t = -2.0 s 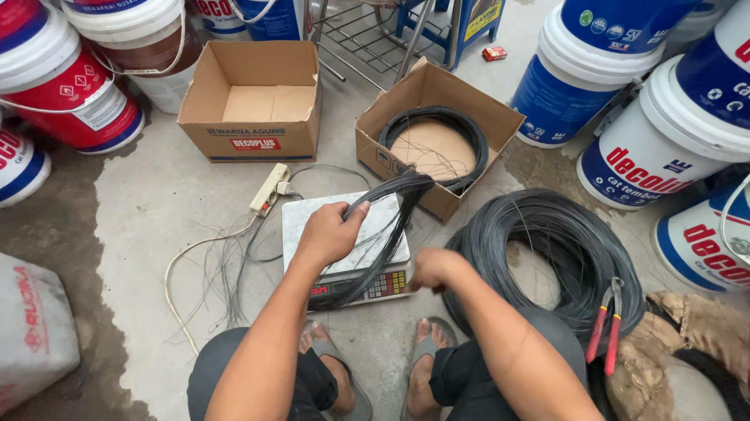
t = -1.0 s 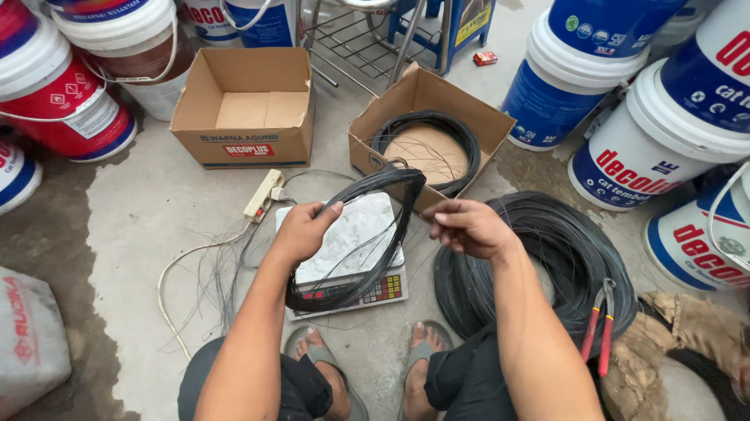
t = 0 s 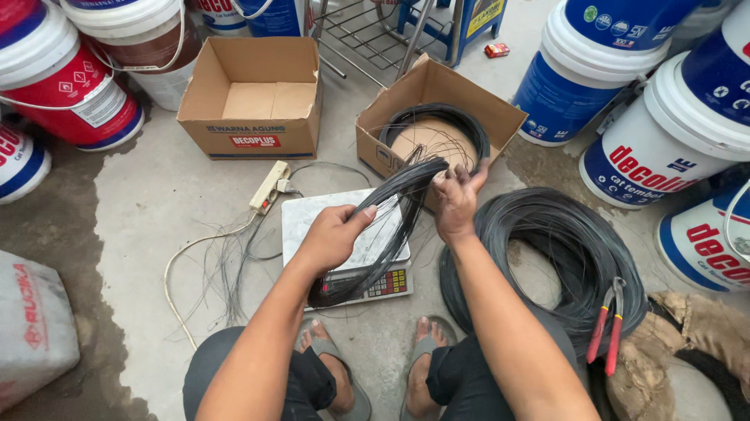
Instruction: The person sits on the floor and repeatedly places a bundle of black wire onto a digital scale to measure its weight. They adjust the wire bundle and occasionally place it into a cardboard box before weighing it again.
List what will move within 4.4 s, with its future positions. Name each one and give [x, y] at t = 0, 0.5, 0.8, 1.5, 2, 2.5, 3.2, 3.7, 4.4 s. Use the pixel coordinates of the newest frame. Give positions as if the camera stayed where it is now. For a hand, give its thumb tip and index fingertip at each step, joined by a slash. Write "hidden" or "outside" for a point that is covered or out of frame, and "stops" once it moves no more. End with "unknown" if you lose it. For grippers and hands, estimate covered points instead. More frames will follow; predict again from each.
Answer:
small coil of black wire: [381, 228] [388, 228] [384, 228] [368, 241] [402, 242] [469, 199] [453, 192] [442, 221] [489, 196]
left hand: [371, 211]/[362, 233] [379, 212]/[376, 238] [382, 216]/[374, 240] [367, 215]/[344, 167] [259, 180]/[242, 159] [323, 235]/[324, 236] [339, 294]/[336, 294] [416, 202]/[417, 196] [298, 225]/[305, 222]
right hand: [434, 175]/[484, 163] [414, 178]/[413, 175] [407, 201]/[396, 176] [353, 200]/[361, 228] [410, 187]/[420, 210] [473, 158]/[464, 184] [464, 170]/[462, 197] [432, 193]/[440, 214] [520, 157]/[514, 183]

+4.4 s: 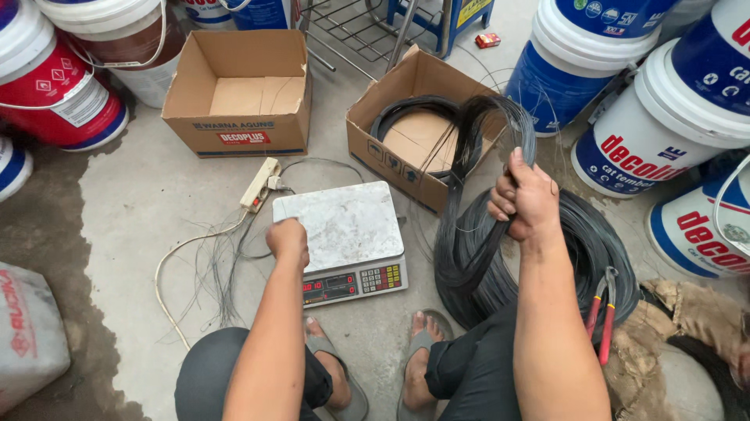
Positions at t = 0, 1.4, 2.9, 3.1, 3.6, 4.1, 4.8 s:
small coil of black wire: [483, 187] [404, 221] [374, 228] [362, 239] [356, 249] [338, 238] [317, 220]
left hand: [290, 222]/[297, 219] [438, 215]/[407, 187] [391, 183]/[391, 188] [384, 212]/[386, 200] [355, 244]/[375, 231] [332, 242]/[333, 225] [315, 192]/[308, 189]
right hand: [514, 147]/[508, 173] [380, 214]/[385, 201] [411, 196]/[415, 178] [455, 192]/[441, 155] [421, 192]/[431, 135] [515, 153]/[512, 158] [475, 179]/[483, 193]

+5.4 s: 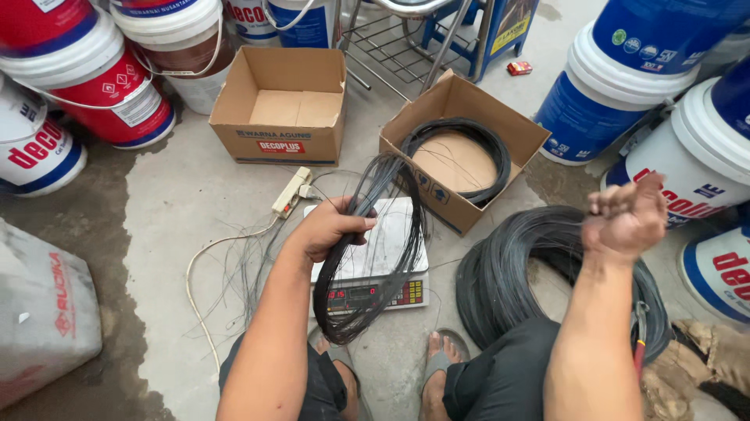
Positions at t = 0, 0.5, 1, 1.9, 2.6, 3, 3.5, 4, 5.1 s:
small coil of black wire: [370, 248] [375, 240] [388, 264] [374, 288] [387, 257] [402, 258] [401, 252] [415, 261] [402, 255]
left hand: [379, 225]/[372, 215] [393, 211]/[385, 216] [412, 238]/[416, 245] [404, 262]/[410, 259] [389, 246]/[388, 228] [391, 239]/[380, 234] [411, 255]/[407, 210] [427, 235]/[406, 245] [413, 225]/[407, 222]
right hand: [667, 173]/[621, 213] [467, 211]/[494, 232] [439, 224]/[466, 238] [404, 229]/[398, 225] [394, 237]/[397, 217] [422, 232]/[431, 225] [414, 239]/[421, 228] [426, 247]/[422, 206] [447, 224]/[447, 221]

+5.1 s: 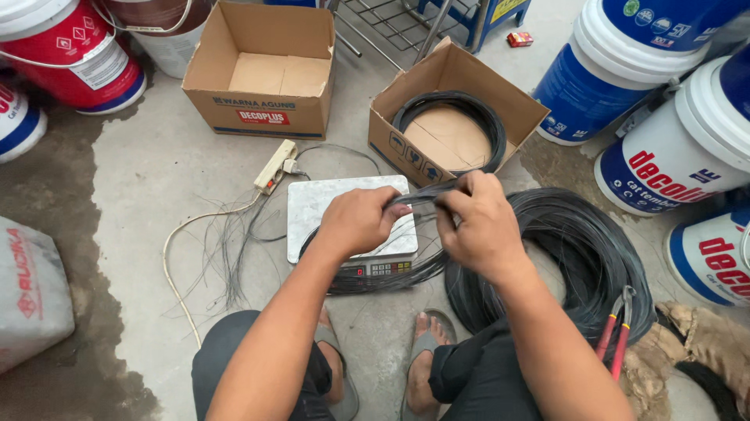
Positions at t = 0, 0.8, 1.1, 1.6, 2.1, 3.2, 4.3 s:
small coil of black wire: [393, 240] [388, 246] [388, 248] [372, 236] [380, 236] [368, 237] [371, 249]
left hand: [406, 208]/[398, 204] [424, 232]/[419, 216] [428, 230]/[425, 196] [404, 205]/[399, 192] [404, 203]/[403, 195] [401, 208]/[393, 196] [417, 229]/[422, 200]
right hand: [442, 208]/[442, 205] [444, 218]/[449, 224] [429, 203]/[430, 199] [403, 220]/[406, 203] [419, 221]/[424, 227] [390, 220]/[399, 218] [417, 211]/[420, 203]

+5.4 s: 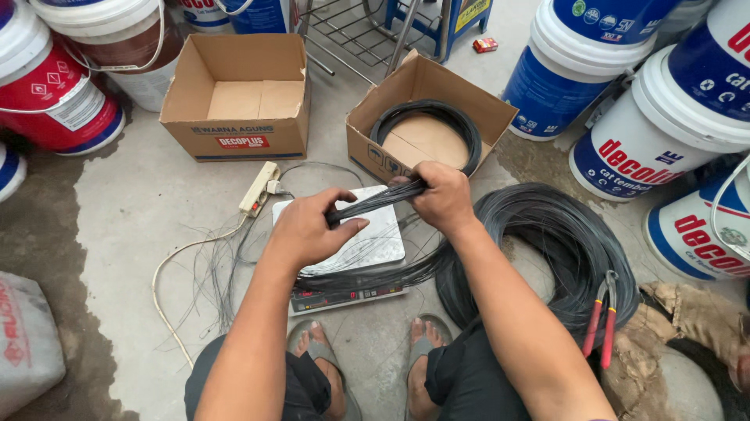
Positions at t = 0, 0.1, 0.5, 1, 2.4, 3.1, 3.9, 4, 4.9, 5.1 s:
small coil of black wire: [373, 240] [371, 239] [369, 229] [389, 212] [384, 245] [388, 244] [382, 225] [382, 226] [371, 227] [373, 231]
left hand: [359, 224]/[351, 203] [360, 239]/[351, 189] [368, 209]/[358, 201] [349, 208]/[344, 208] [384, 242]/[370, 243] [383, 220]/[379, 239] [393, 197]/[385, 214] [396, 195]/[388, 215] [382, 213]/[378, 221] [375, 215]/[372, 226]
right hand: [394, 180]/[415, 185] [396, 192]/[406, 189] [391, 236]/[395, 153] [414, 210]/[451, 124] [390, 215]/[373, 205] [414, 213]/[422, 205] [372, 233]/[386, 210] [379, 227]/[387, 212] [369, 229]/[398, 216] [359, 238]/[366, 224]

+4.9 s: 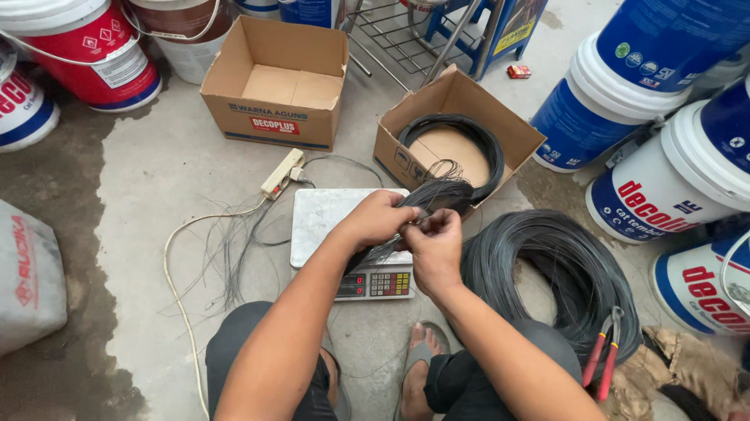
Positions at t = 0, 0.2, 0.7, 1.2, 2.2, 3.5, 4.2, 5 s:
small coil of black wire: [404, 225] [406, 229] [415, 215] [432, 242] [426, 235] [412, 248] [409, 229] [414, 217]
left hand: [417, 213]/[410, 221] [412, 213]/[405, 224] [411, 185]/[399, 221] [427, 194]/[417, 205] [429, 223]/[444, 205] [421, 227]/[432, 216] [397, 194]/[398, 201] [422, 203]/[407, 209]
right hand: [403, 226]/[433, 218] [393, 233]/[399, 221] [413, 223]/[414, 217] [429, 214]/[440, 198] [428, 187]/[430, 181] [428, 213]/[426, 175] [461, 231]/[460, 242] [545, 198]/[544, 183]

